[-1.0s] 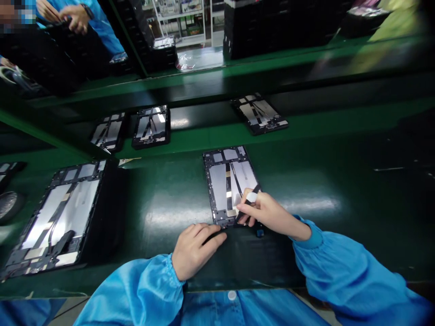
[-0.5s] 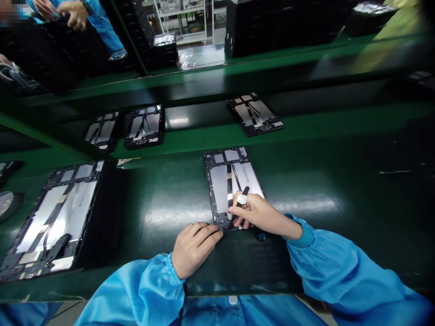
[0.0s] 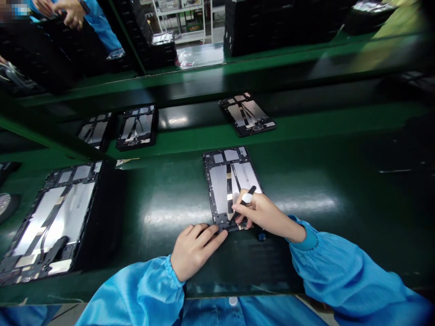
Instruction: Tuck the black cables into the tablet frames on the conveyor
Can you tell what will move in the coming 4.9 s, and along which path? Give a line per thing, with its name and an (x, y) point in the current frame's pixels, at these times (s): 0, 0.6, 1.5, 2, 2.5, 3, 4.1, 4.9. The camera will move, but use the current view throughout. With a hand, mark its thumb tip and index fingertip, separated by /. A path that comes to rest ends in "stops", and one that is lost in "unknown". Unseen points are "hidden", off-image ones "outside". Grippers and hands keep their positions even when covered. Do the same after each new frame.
black tweezers: (244, 202) (256, 209) (246, 197) (252, 190) (256, 183) (279, 182) (244, 244) (241, 246)
open tablet frame with black cables: (232, 186) (232, 186) (212, 190) (165, 118) (151, 116) stops
open tablet frame with black cables: (137, 127) (137, 127) (137, 127) (137, 127) (159, 132) (181, 137) (235, 192) (235, 192)
left hand: (215, 239)/(225, 232) (214, 236)/(228, 230) (219, 235)/(222, 223) (159, 137)/(157, 130) unknown
right hand: (232, 207)/(238, 210) (242, 210)/(248, 215) (238, 193)/(239, 200) unknown

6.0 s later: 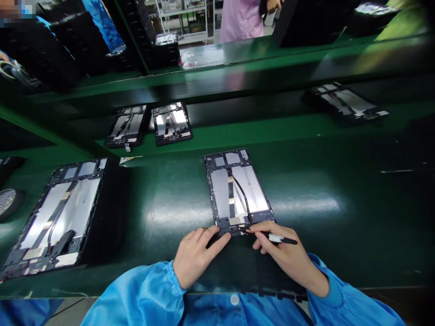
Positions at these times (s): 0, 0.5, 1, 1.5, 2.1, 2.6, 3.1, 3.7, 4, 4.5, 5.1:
black tweezers: (271, 237) (260, 247) (269, 244) (261, 248) (244, 206) (239, 205) (239, 205) (239, 205) (239, 205) (259, 214) (259, 213)
left hand: (213, 242)/(228, 233) (213, 245)/(225, 238) (232, 274)/(244, 268) (234, 274)/(248, 275) (217, 248)/(224, 243) (216, 247)/(224, 241) (218, 246)/(223, 240) (218, 246)/(224, 240) (216, 247)/(227, 237) (216, 244)/(227, 236) (216, 241)/(230, 233)
right hand: (256, 232)/(249, 233) (244, 244)/(237, 243) (252, 247)/(255, 252) (245, 253)/(250, 259) (227, 213)/(237, 215) (226, 214)/(232, 216) (226, 215)/(232, 217) (225, 214)/(231, 217) (227, 212)/(232, 216) (247, 214)/(250, 223) (246, 214)/(249, 222)

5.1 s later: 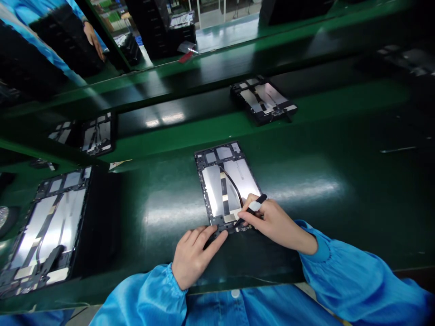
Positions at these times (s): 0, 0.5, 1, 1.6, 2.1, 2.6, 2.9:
black tweezers: (251, 209) (283, 189) (272, 184) (290, 185) (289, 188) (287, 190) (247, 177)
open tablet frame with black cables: (228, 186) (230, 189) (230, 187) (234, 180) (230, 180) (229, 182) (199, 179)
left hand: (211, 241)/(224, 232) (210, 247)/(220, 234) (207, 230)/(204, 206) (204, 226)/(200, 205) (203, 226)/(199, 206) (204, 222)/(198, 209) (177, 199)/(169, 188)
right hand: (238, 211)/(243, 219) (273, 183)/(264, 184) (253, 190)/(262, 181) (263, 190)/(276, 177) (260, 197)/(273, 182) (261, 194)/(274, 184) (234, 178)/(238, 172)

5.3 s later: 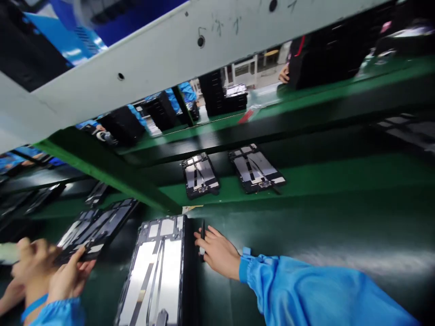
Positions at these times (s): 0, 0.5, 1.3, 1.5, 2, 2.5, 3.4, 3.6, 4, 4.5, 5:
black tweezers: (203, 240) (210, 245) (264, 178) (258, 180) (412, 280) outside outside outside outside (372, 318) outside
open tablet frame with black cables: hidden (95, 324) (153, 283) stops
open tablet frame with black cables: (256, 168) (256, 168) (239, 169) (236, 169) (333, 250) (357, 259) (337, 251) stops
right hand: (204, 254)/(194, 247) (215, 253)/(199, 249) (259, 182)/(258, 172) (256, 180)/(254, 176) (393, 301)/(370, 260) outside/(421, 309) (364, 322)/(358, 321) (364, 320)/(357, 318) outside/(351, 322) outside/(346, 316) outside/(380, 315)

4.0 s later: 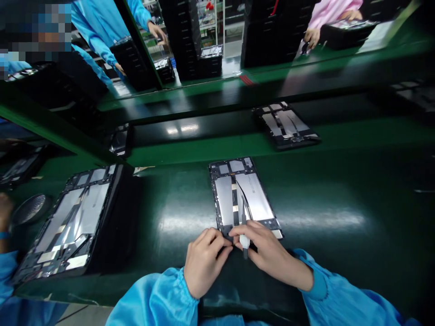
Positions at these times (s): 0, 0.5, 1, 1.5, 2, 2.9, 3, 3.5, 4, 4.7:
black tweezers: (245, 239) (245, 235) (275, 246) (271, 253) (276, 251) (279, 254) (278, 258) (271, 265) (246, 213) (245, 214)
left hand: (230, 244)/(230, 246) (219, 254)/(230, 243) (220, 251)/(232, 240) (221, 251)/(232, 241) (220, 251)/(232, 241) (237, 291)/(247, 286) (238, 291)/(248, 286) (242, 295)/(256, 295) (221, 252)/(228, 245) (221, 253)/(230, 245)
right hand: (253, 246)/(230, 238) (249, 244)/(228, 235) (258, 241)/(243, 230) (252, 250)/(245, 248) (255, 243)/(251, 244) (261, 255)/(260, 258) (261, 264)/(262, 267) (254, 268)/(263, 275) (231, 222)/(238, 223) (231, 223)/(237, 224)

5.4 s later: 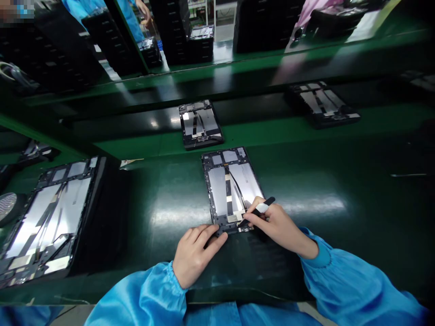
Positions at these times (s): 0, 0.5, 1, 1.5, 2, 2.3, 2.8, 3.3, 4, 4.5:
black tweezers: (257, 210) (258, 210) (260, 209) (269, 213) (256, 207) (265, 202) (276, 200) (297, 223) (258, 238) (256, 236)
open tablet frame with black cables: (232, 188) (232, 188) (232, 188) (246, 134) (222, 114) stops
open tablet frame with black cables: (200, 124) (200, 124) (200, 124) (200, 124) (172, 126) (174, 136) (234, 188) (243, 194) (240, 189) (240, 189)
left hand: (214, 240)/(225, 233) (215, 240)/(228, 231) (219, 240)/(231, 230) (234, 167)/(240, 157) (159, 128)/(154, 127) (155, 138)/(152, 139) (207, 204)/(204, 190) (228, 242)/(222, 220) (235, 242)/(236, 239) (236, 240)/(235, 238)
right hand: (243, 213)/(247, 220) (244, 213)/(248, 219) (245, 211)/(251, 218) (255, 209)/(250, 211) (244, 204)/(236, 205) (253, 197)/(241, 190) (259, 204)/(260, 179) (277, 227)/(274, 203) (246, 230)/(230, 225) (244, 231)/(231, 224)

